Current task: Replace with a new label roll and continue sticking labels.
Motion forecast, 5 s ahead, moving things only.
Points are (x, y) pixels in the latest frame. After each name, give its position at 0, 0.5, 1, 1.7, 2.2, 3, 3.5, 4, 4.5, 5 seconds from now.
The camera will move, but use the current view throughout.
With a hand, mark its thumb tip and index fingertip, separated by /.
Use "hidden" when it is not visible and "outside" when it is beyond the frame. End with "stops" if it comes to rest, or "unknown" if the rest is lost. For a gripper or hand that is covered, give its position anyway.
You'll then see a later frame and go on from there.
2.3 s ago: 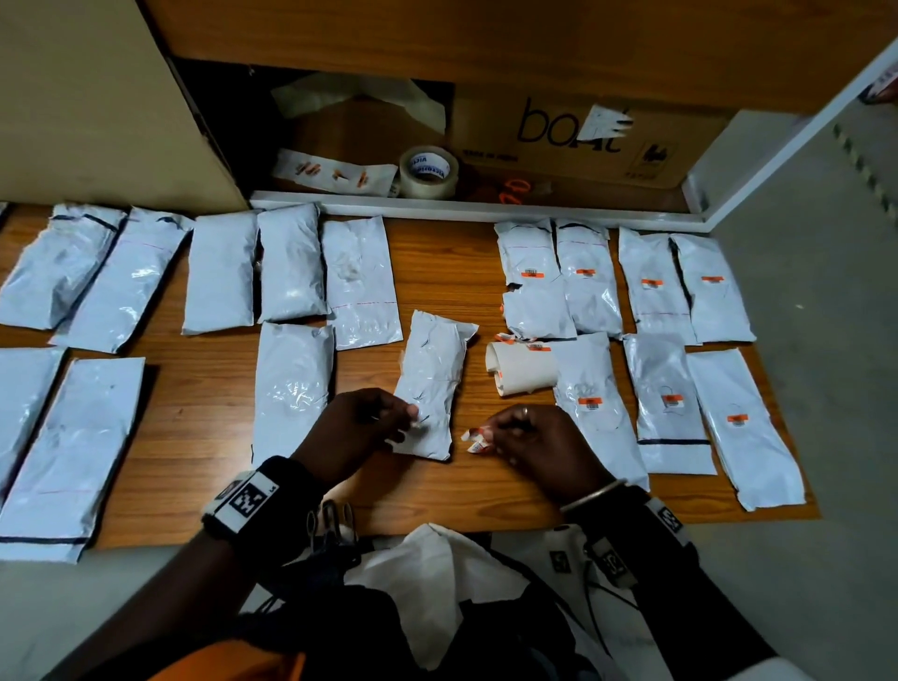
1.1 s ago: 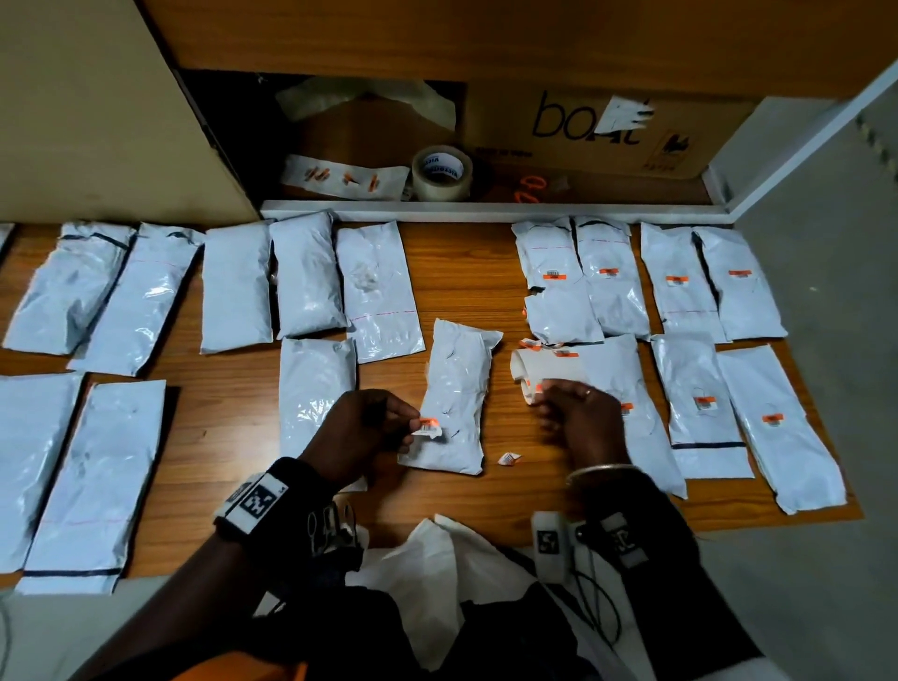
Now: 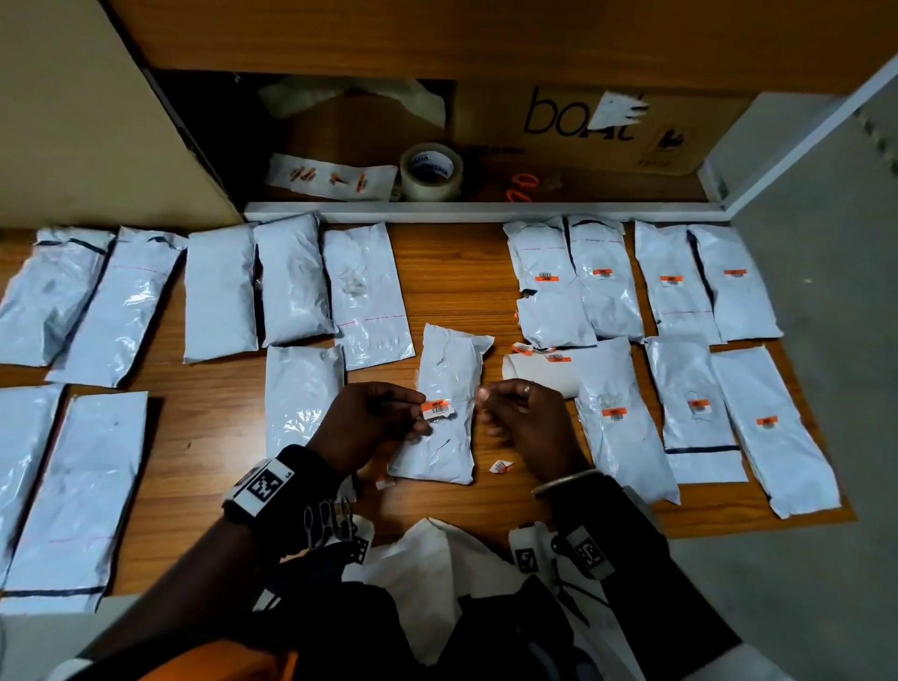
crumpled white mailer packet: (446, 402) (446, 402) (446, 402) (446, 402) (446, 402) (441, 398) (440, 398) (436, 398) (446, 355) (481, 273)
orange and white barcode label: (436, 409) (440, 412) (440, 399) (447, 405) (443, 395) (438, 393) (439, 395) (436, 393) (446, 347) (485, 265)
left hand: (413, 413)/(420, 406) (421, 414)/(427, 406) (426, 402)/(429, 397) (438, 405)/(434, 402) (431, 395)/(432, 391) (421, 385)/(419, 396) (424, 392)/(414, 403) (421, 397)/(411, 401) (441, 351)/(418, 351) (480, 280)/(465, 275)
right hand: (484, 389)/(481, 394) (453, 410)/(454, 403) (451, 399)/(453, 396) (451, 399)/(460, 406) (450, 390)/(457, 396) (473, 392)/(474, 386) (455, 391)/(471, 384) (467, 386)/(468, 384) (469, 356)/(480, 343) (512, 276)/(505, 267)

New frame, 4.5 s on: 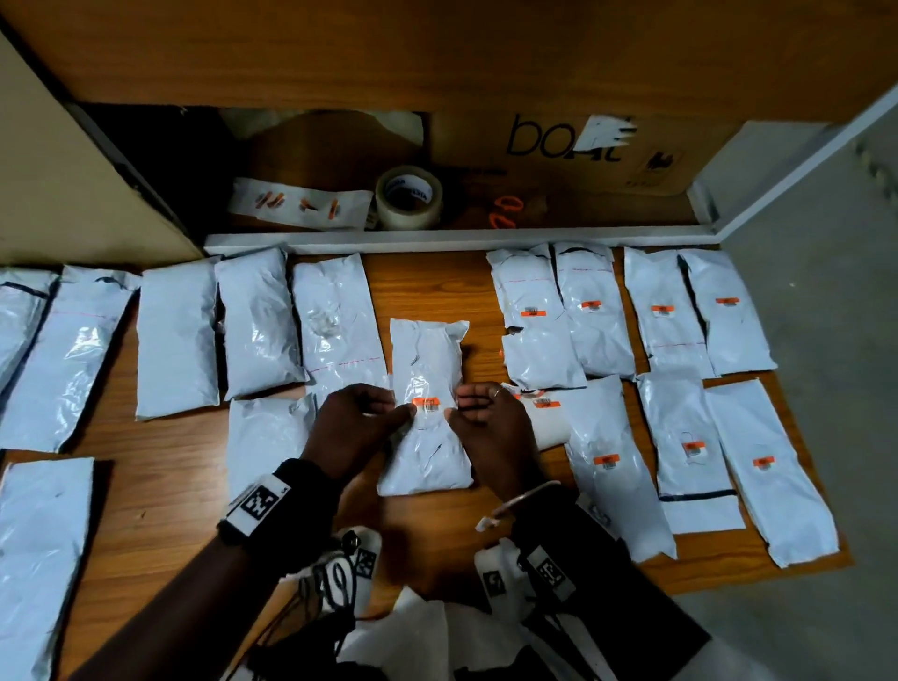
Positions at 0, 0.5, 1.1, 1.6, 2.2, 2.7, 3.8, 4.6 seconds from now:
crumpled white mailer packet: (425, 407) (463, 310) stops
padded white mailer packet: (267, 447) (267, 447) (267, 447) (267, 447) (267, 447) (267, 447) (276, 490) (255, 495)
orange and white barcode label: (425, 403) (467, 304) stops
orange and white barcode label: (485, 524) (485, 524) (485, 524) (483, 526) (443, 517) (318, 507) (278, 504) (298, 483)
left hand: (419, 409)/(394, 406) (461, 321)/(445, 315) (414, 442)/(414, 450) (455, 528)/(432, 547) (434, 578)/(414, 534) (289, 528)/(290, 534) (248, 521)/(254, 499) (257, 517)/(264, 514)
right hand: (450, 410)/(462, 395) (496, 314)/(488, 304) (490, 492)/(503, 492) (491, 530)/(494, 523) (458, 533)/(461, 528) (326, 519)/(326, 514) (302, 481)/(295, 467) (295, 474)/(279, 453)

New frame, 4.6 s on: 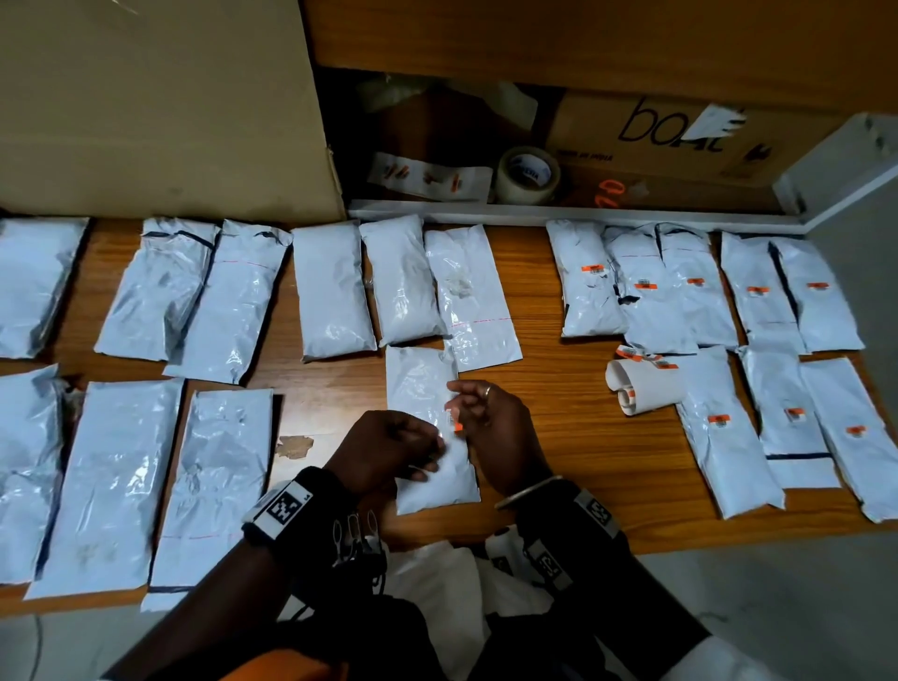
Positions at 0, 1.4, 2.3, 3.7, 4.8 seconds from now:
padded white mailer packet: (429, 424) (429, 424) (429, 424) (570, 447) (624, 450)
orange and white barcode label: (456, 420) (429, 416) (427, 419) (585, 436) (654, 444)
left hand: (438, 442)/(436, 442) (418, 430)/(413, 430) (423, 426)/(415, 442) (540, 438)/(518, 430) (584, 450)/(568, 445)
right hand: (465, 408)/(451, 389) (452, 422)/(443, 417) (424, 422)/(449, 410) (582, 436)/(596, 423) (690, 393)/(703, 358)

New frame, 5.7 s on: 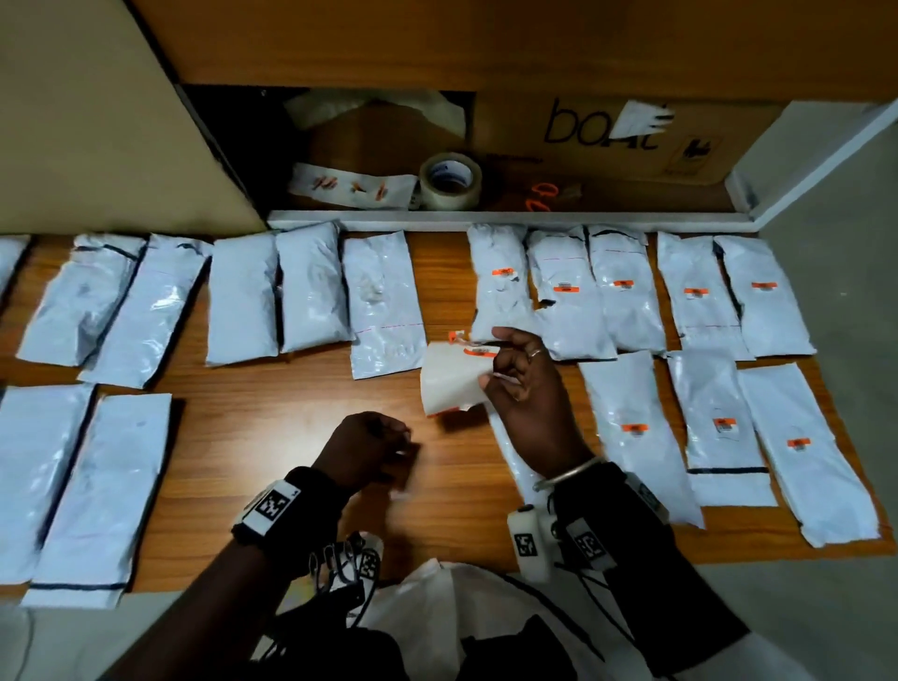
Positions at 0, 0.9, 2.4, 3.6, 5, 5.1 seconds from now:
flat white mailer packet: (383, 303) (383, 303) (383, 303) (383, 303) (397, 405) (396, 404)
curled label backing sheet: (457, 376) (272, 407) (281, 429) (258, 421) stops
orange and white barcode label: (456, 337) (246, 372) (292, 364) (405, 377) (367, 409) (373, 385)
left hand: (403, 438)/(405, 436) (271, 414)/(229, 429) (281, 435)/(284, 409) (395, 373)/(391, 377) (343, 415)/(348, 397) (343, 413)/(352, 387)
right hand: (485, 382)/(494, 337) (313, 409)/(326, 381) (308, 367)/(314, 363) (414, 377)/(422, 359) (434, 417)/(424, 402) (417, 403)/(419, 392)

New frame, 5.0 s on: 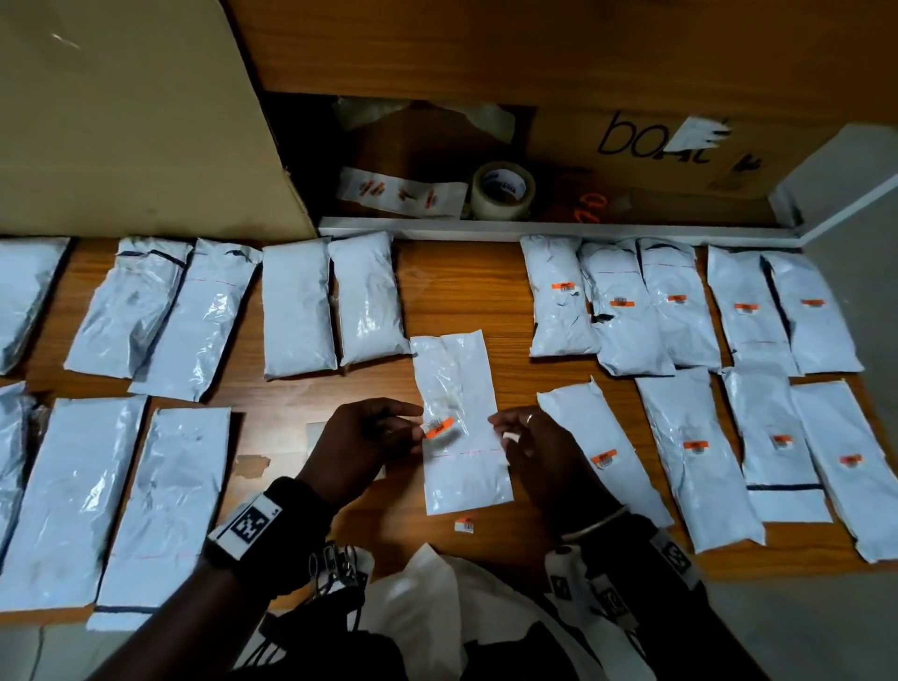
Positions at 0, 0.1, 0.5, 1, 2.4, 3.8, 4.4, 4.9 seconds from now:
flat white mailer packet: (460, 421) (460, 421) (460, 421) (460, 421) (460, 421) (460, 421) (504, 449) (505, 454)
orange and white barcode label: (441, 428) (446, 404) (462, 412) (448, 442) (460, 416) (457, 419) (485, 420) (496, 418)
left hand: (418, 435)/(420, 416) (417, 433)/(425, 405) (438, 453)/(445, 409) (434, 413)/(422, 438) (460, 421)/(438, 413) (453, 431)/(431, 411) (467, 434)/(455, 443) (499, 439)/(493, 419)
right hand: (502, 435)/(492, 419) (489, 422)/(488, 410) (474, 408)/(472, 407) (456, 435)/(453, 435) (471, 415)/(480, 426) (466, 417)/(472, 419) (496, 418)/(497, 414) (511, 417)/(512, 413)

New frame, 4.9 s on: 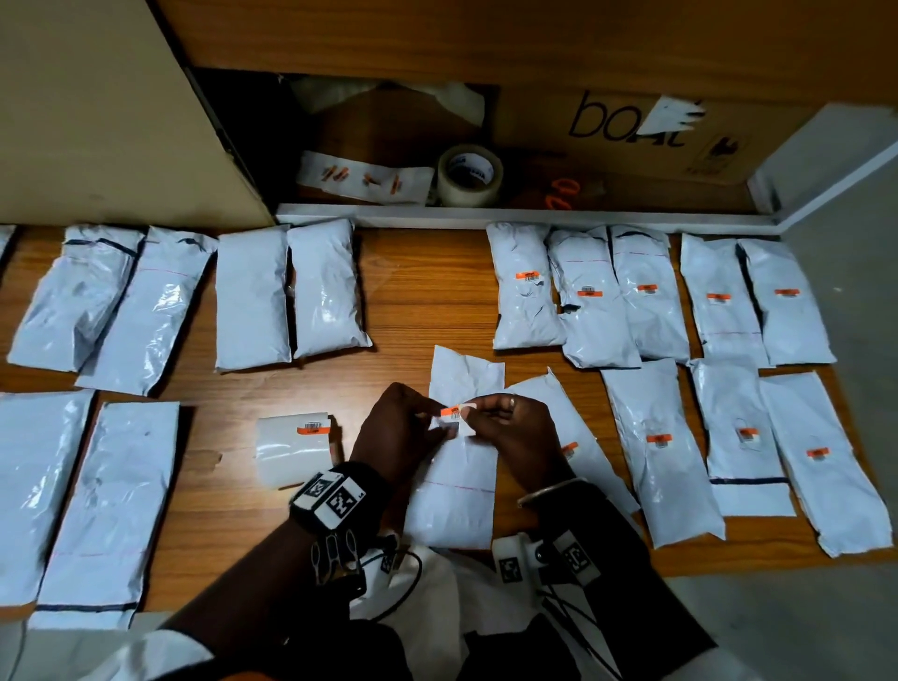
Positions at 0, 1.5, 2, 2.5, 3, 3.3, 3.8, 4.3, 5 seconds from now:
orange and white barcode label: (450, 413) (463, 418) (458, 431) (463, 435) (452, 433) (453, 434) (473, 421) (450, 438) (449, 440)
left hand: (454, 434)/(449, 414) (417, 411)/(401, 444) (449, 414)/(406, 440) (439, 428)/(412, 438) (427, 421)/(410, 433) (442, 427)/(411, 434) (437, 430)/(410, 433) (438, 434)/(410, 431) (441, 437)/(412, 430)
right hand: (465, 412)/(466, 408) (476, 414)/(477, 416) (468, 431)/(470, 432) (474, 426)/(478, 425) (468, 426)/(469, 423) (461, 430)/(461, 424) (482, 416)/(486, 410) (459, 435)/(457, 426) (468, 423)/(459, 427)

